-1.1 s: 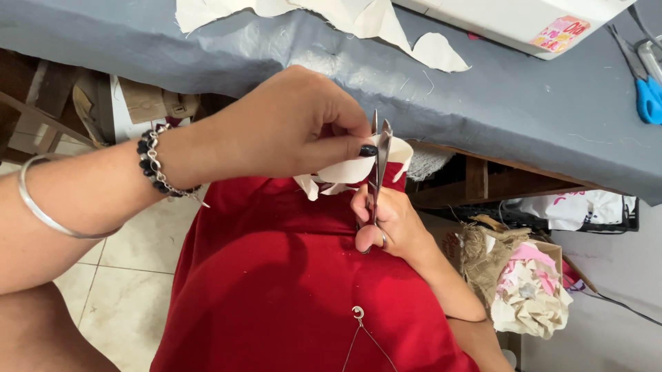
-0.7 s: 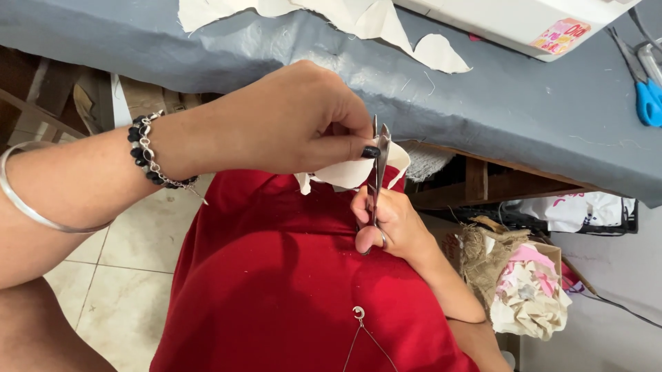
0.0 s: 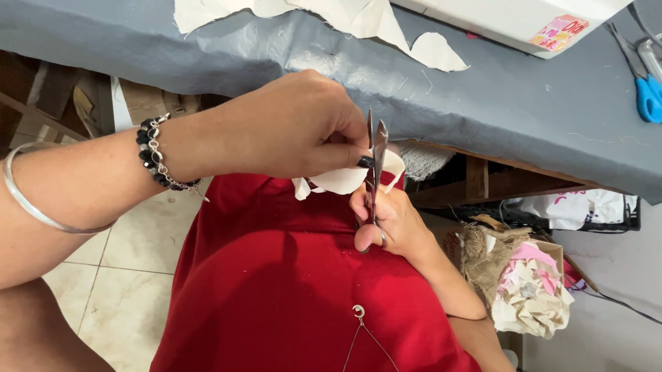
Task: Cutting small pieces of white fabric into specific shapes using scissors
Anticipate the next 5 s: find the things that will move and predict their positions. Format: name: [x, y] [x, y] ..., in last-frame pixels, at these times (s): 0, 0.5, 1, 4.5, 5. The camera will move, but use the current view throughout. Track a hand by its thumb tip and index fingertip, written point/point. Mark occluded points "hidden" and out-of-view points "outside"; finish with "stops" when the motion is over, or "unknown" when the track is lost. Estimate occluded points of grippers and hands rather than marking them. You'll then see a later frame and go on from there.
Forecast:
silver metal scissors: [375, 165] [483, 159] [505, 120] [518, 44] [516, 48]
white fabric piece with petal shapes: [346, 176] [411, 107] [383, 70] hidden hidden
left hand: [353, 145]/[329, 165] [424, 64]/[432, 68] outside unknown
right hand: [365, 241]/[367, 219] [423, 218]/[421, 139] [419, 147]/[431, 125] [497, 69]/[526, 53] [496, 74]/[524, 63]

